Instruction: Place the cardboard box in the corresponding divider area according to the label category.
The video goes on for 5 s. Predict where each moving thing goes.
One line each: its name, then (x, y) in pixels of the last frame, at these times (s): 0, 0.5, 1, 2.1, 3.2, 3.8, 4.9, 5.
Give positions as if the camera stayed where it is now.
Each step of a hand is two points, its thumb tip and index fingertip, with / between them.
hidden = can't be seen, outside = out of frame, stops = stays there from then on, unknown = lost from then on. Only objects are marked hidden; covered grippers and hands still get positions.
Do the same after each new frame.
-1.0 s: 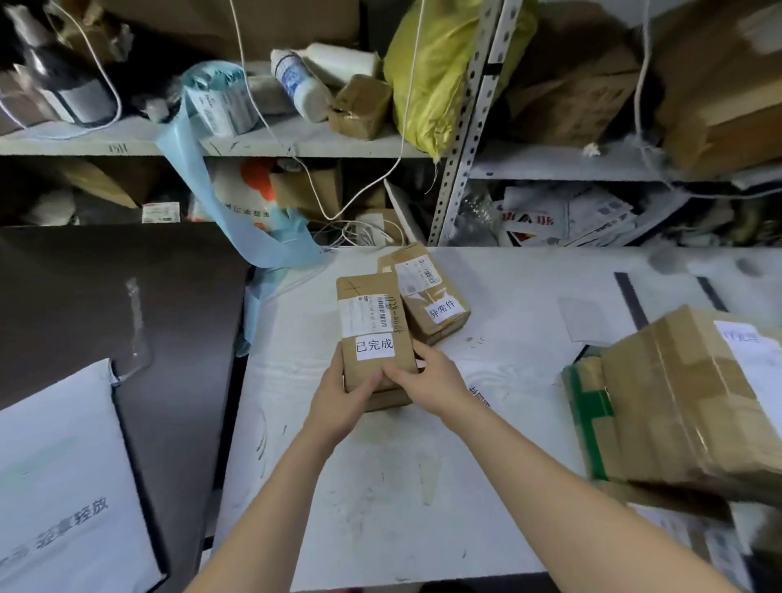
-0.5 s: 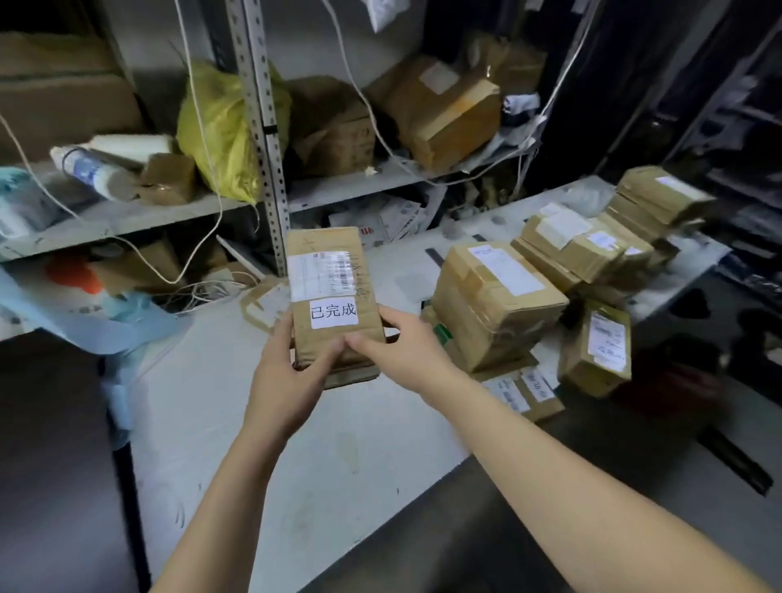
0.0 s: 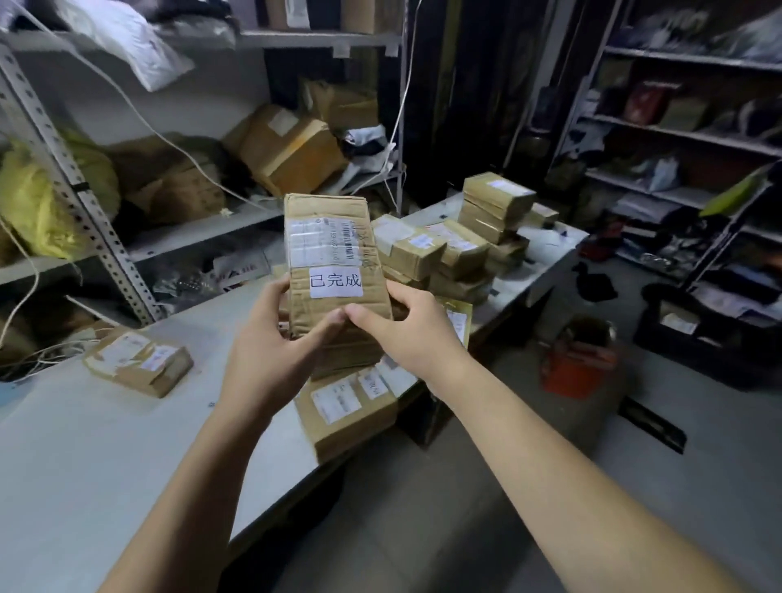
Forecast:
cardboard box labeled 已完成: (335, 271) (496, 246) (517, 206) (458, 205) hidden hidden (451, 209) (451, 209)
small cardboard box labeled 异常件: (138, 361) (138, 361) (138, 361) (138, 361) (138, 361) (137, 362) (232, 238) (276, 227)
left hand: (342, 311)/(310, 278) (526, 262)/(484, 243) (541, 207)/(507, 206) (478, 203)/(452, 196) (156, 383)/(105, 367) (116, 392)/(85, 396) (209, 254)/(203, 223) (262, 244)/(257, 215)
right hand: (349, 304)/(351, 285) (524, 261)/(516, 252) (536, 215)/(532, 209) (478, 202)/(471, 193) (205, 316)/(190, 297) (137, 353)/(140, 344) (224, 245)/(231, 233) (275, 234)/(281, 225)

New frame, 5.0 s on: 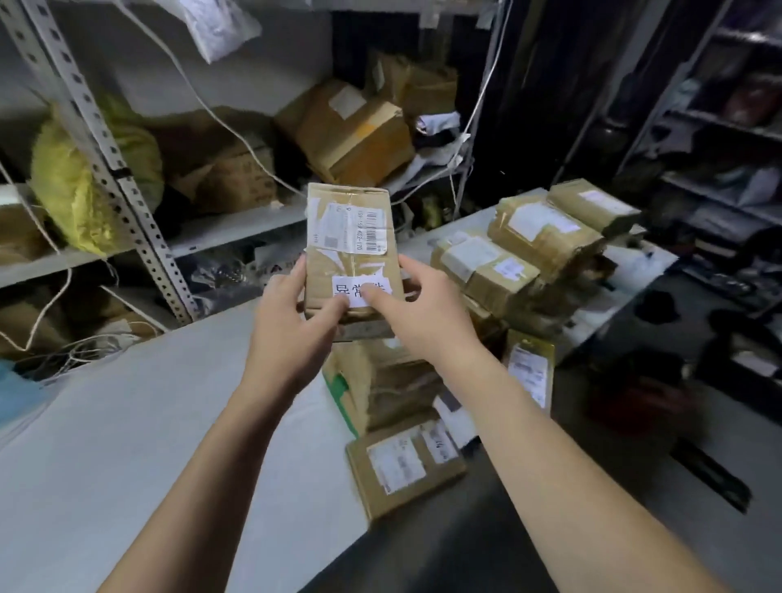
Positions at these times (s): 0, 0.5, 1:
small cardboard box labeled 异常件: (352, 256) (591, 220) (637, 185)
left hand: (344, 292)/(340, 251) (631, 242)/(614, 217) (651, 202)/(661, 184)
right hand: (364, 282)/(368, 265) (635, 229)/(618, 222) (662, 191)/(658, 182)

